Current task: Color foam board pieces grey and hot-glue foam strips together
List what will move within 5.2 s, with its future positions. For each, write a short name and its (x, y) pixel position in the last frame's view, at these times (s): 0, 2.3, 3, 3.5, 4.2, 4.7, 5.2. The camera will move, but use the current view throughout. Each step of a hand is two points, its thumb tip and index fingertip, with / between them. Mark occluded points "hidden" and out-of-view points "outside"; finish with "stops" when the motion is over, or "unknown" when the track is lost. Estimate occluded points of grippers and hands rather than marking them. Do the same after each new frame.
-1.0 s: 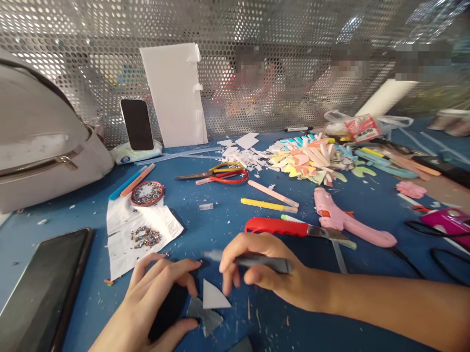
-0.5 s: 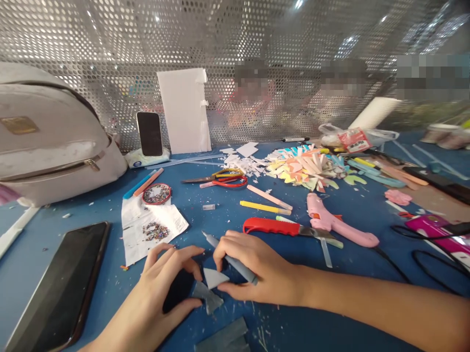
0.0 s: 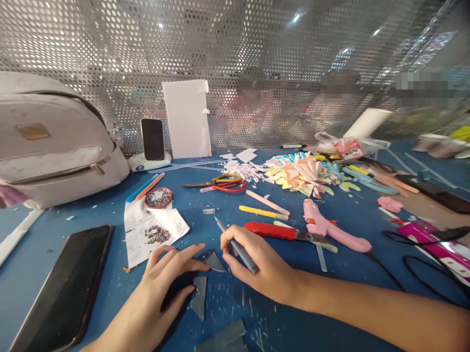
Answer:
grey marker pen: (237, 248) (239, 284) (241, 289) (247, 291) (272, 297) (280, 271) (256, 262)
grey notched bow-shaped foam piece: (198, 297) (199, 291) (199, 291) (198, 297) (203, 299) (207, 286) (206, 279)
grey foam strip: (220, 336) hidden hidden (215, 341) (220, 325) stops
left hand: (184, 276)/(200, 248) (186, 295)/(196, 247) (185, 298)/(196, 248) (188, 312)/(193, 292) (198, 312)/(195, 273) (190, 276)/(216, 268) (195, 283)/(198, 275)
right hand: (228, 255)/(226, 255) (232, 292)/(227, 297) (238, 299)/(230, 302) (236, 338)/(236, 313) (261, 319)/(265, 321) (266, 275)/(250, 270) (231, 256)/(237, 262)

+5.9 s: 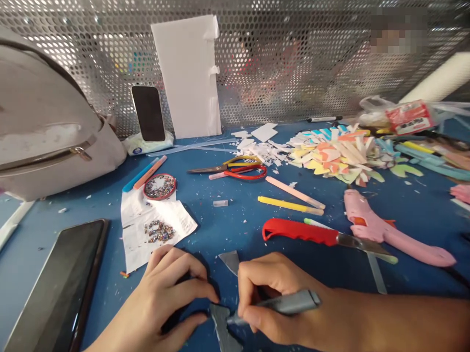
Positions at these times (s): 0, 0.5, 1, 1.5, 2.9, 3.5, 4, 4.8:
grey marker pen: (275, 307) (285, 320) (276, 309) (269, 304) (274, 306) (275, 305) (268, 296) (270, 294)
grey notched bow-shaped foam piece: (223, 328) (224, 339) (218, 311) stops
left hand: (202, 301)/(218, 302) (203, 311)/(222, 313) (197, 298)/(216, 292) (198, 297)/(217, 296) stops
right hand: (242, 322)/(259, 324) (250, 331)/(260, 337) (251, 323)/(249, 320) (246, 304)/(253, 319) (245, 299)/(255, 323) (243, 291)/(254, 318) (246, 287)/(251, 313) (248, 279)/(255, 311)

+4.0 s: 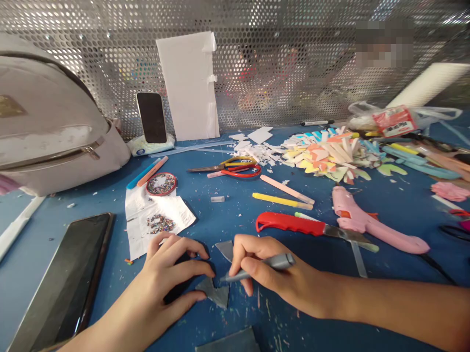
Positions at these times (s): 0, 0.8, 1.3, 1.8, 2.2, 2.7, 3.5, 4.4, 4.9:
left hand: (197, 279)/(212, 277) (198, 281)/(212, 277) (200, 282)/(214, 278) (202, 284)/(213, 280) (219, 305)/(219, 275) (205, 286)/(214, 276) (207, 286)/(214, 277) (206, 287)/(214, 279) (203, 286)/(214, 279)
right hand: (236, 260)/(242, 288) (238, 253)/(246, 286) (239, 249)/(247, 282) (241, 245)/(247, 280) (241, 251)/(246, 278) (234, 253)/(249, 286) (231, 260)/(241, 282) (231, 257)/(241, 284) (234, 253)/(251, 288)

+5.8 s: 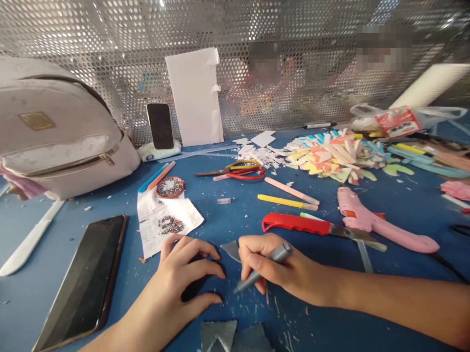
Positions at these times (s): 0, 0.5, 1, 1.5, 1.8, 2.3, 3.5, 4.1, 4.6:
grey marker pen: (263, 270) (270, 264) (265, 267) (267, 273) (263, 267) (269, 273) (267, 264) (268, 263) (274, 266)
grey notched bow-shaped foam piece: (219, 334) (219, 334) (228, 293) stops
left hand: (220, 290)/(224, 282) (199, 330)/(206, 312) (212, 295)/(216, 283) (223, 301)/(216, 283) stops
right hand: (240, 255)/(252, 281) (250, 246)/(256, 277) (248, 266)/(250, 276) (244, 259)/(260, 283) (243, 254)/(257, 279) (245, 251)/(259, 283) (248, 242)/(262, 279) (248, 235)/(260, 275) (250, 236)/(263, 277)

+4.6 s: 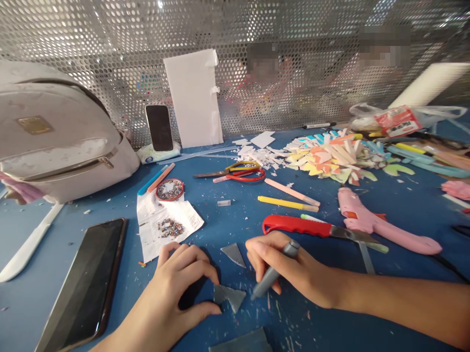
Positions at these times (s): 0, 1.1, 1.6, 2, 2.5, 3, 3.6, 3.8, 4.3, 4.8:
grey marker pen: (275, 271) (278, 261) (281, 269) (281, 273) (293, 269) hidden (396, 270) (434, 323) outside hidden
grey notched bow-shaped foam piece: (230, 296) (216, 279) (216, 284) stops
grey foam strip: (238, 341) (238, 341) (238, 341) (237, 344) (250, 345) (272, 340) (267, 343) stops
clear marker cap: (224, 203) (224, 203) (224, 203) (224, 203) (224, 203) (224, 203) (229, 210) (246, 238) (279, 279) (303, 315)
left hand: (225, 307)/(216, 288) (203, 278)/(217, 267) (217, 309)/(205, 297) outside/(216, 346) outside outside/(270, 339) (244, 219)/(241, 206) (264, 250)/(255, 234) (305, 309)/(297, 290) outside/(295, 327)
right hand: (250, 241)/(264, 281) (259, 225)/(265, 261) (259, 231)/(266, 269) (259, 235)/(266, 276) (273, 232)/(273, 268) (396, 246)/(363, 292) (347, 231)/(336, 248) (369, 267)/(342, 273) outside/(367, 330) unknown

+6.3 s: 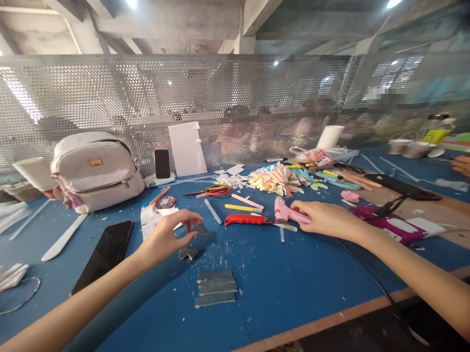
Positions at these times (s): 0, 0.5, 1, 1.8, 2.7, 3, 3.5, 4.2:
grey triangular foam piece: (200, 230) (200, 226) (202, 224) (209, 227) stops
pink hot glue gun: hidden hidden (291, 198) (252, 243) (253, 247) (253, 249) stops
left hand: (202, 229)/(201, 221) (199, 229)/(196, 221) (200, 224)/(199, 217) (206, 226)/(206, 224) (209, 229)/(208, 230) (210, 227)/(207, 229) (209, 227)/(206, 229) (208, 226)/(202, 224)

